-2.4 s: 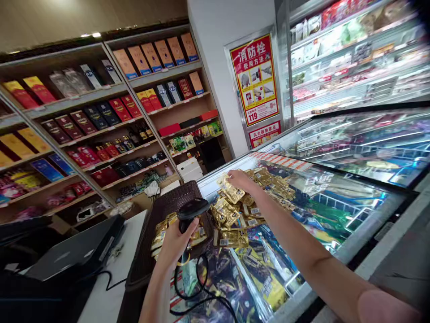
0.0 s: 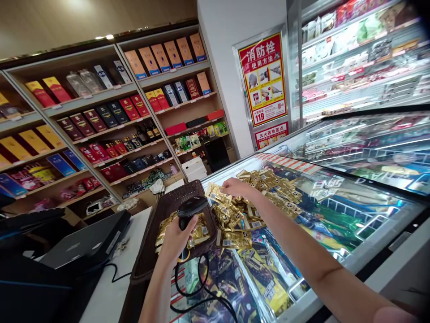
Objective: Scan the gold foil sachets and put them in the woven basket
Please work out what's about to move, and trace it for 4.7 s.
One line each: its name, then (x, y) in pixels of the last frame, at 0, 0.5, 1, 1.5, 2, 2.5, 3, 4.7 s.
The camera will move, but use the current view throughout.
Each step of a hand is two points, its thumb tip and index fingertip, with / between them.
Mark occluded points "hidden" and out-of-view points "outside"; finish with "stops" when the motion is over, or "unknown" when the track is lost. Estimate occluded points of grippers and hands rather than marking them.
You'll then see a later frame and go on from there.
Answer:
black handheld barcode scanner: (190, 210) (182, 208) (147, 219) (111, 239) (116, 235) (141, 215) (190, 212) (122, 230)
gold foil sachet: (218, 194) (238, 180) hidden hidden hidden hidden hidden hidden
gold foil sachet: hidden hidden hidden hidden (165, 230) (208, 203) (220, 196) hidden
left hand: (198, 217)/(195, 225) (192, 216)/(188, 222) (158, 223)/(154, 231) (125, 237)/(124, 246) (128, 234)/(131, 242) (153, 218)/(154, 223) (199, 220)/(194, 230) (134, 230)/(135, 238)
right hand: (220, 191)/(224, 194) (240, 177)/(241, 176) (243, 180)/(243, 178) (172, 238)/(176, 232) (164, 238)/(161, 223) (214, 203)/(216, 201) (223, 198)/(221, 189) unknown

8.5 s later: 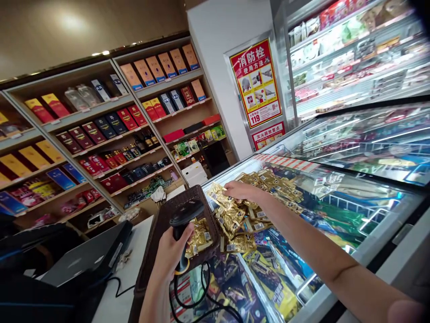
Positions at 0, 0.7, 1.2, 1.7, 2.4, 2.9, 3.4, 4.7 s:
black handheld barcode scanner: (184, 216) (180, 217) (144, 237) (123, 245) (147, 226) (195, 220) (201, 223) (132, 243)
gold foil sachet: (218, 194) (231, 198) hidden hidden hidden hidden hidden hidden
gold foil sachet: hidden hidden hidden (168, 251) (205, 204) (234, 205) (238, 209) hidden
left hand: (196, 223)/(193, 230) (190, 224)/(187, 230) (156, 239)/(152, 249) (132, 245)/(137, 251) (158, 231)/(158, 238) (204, 230)/(200, 237) (210, 235)/(204, 240) (144, 244)/(144, 252)
right hand: (223, 195)/(226, 196) (239, 206)/(235, 202) (221, 208)/(225, 208) (164, 268)/(169, 248) (204, 195)/(205, 191) (223, 193)/(223, 190) (226, 200)/(226, 193) (203, 220)/(203, 222)

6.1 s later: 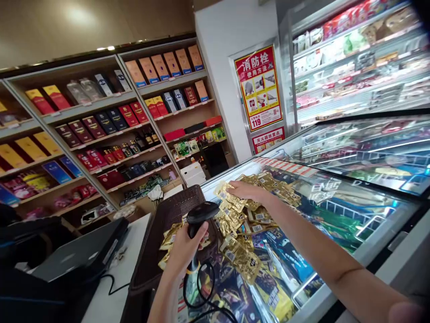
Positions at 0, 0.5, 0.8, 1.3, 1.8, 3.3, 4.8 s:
black handheld barcode scanner: (200, 215) (203, 215) (197, 215) (186, 215) (135, 232) (201, 212) (137, 232)
gold foil sachet: (227, 192) (227, 192) (237, 190) (231, 196) hidden hidden hidden
left hand: (210, 223)/(206, 230) (213, 224)/(207, 234) (206, 224)/(201, 231) (197, 221)/(192, 232) (147, 234)/(145, 243) (212, 221)/(208, 230) (149, 233)/(146, 242)
right hand: (225, 189)/(227, 183) (227, 191)/(228, 184) (242, 191)/(241, 185) (237, 196)/(235, 191) (214, 208)/(211, 207) (234, 193)/(238, 192) (211, 210)/(207, 210)

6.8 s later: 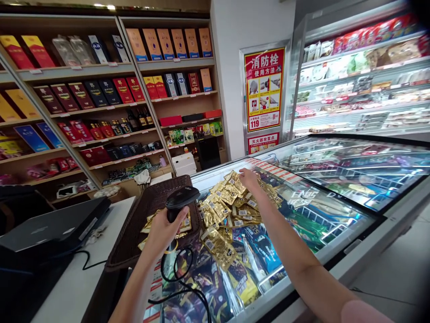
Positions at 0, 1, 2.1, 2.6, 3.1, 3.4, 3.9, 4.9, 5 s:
black handheld barcode scanner: (179, 200) (139, 213) (187, 202) (185, 202) (178, 202) (152, 213) (122, 218) (178, 200) (181, 200)
gold foil sachet: hidden (171, 214) (220, 188) (230, 176) hidden hidden hidden hidden hidden
gold foil sachet: hidden hidden hidden hidden hidden hidden (169, 213) (208, 188) (215, 183)
left hand: (188, 207)/(184, 219) (147, 216)/(141, 228) (194, 210)/(189, 219) (194, 210)/(188, 219) (189, 208)/(182, 219) (163, 219)/(152, 230) (134, 221)/(129, 232) (186, 208)/(182, 215) (188, 210)/(184, 218)
right hand: (242, 176)/(239, 172) (184, 219)/(172, 225) (223, 185)/(225, 186) (234, 173)/(235, 175) unknown

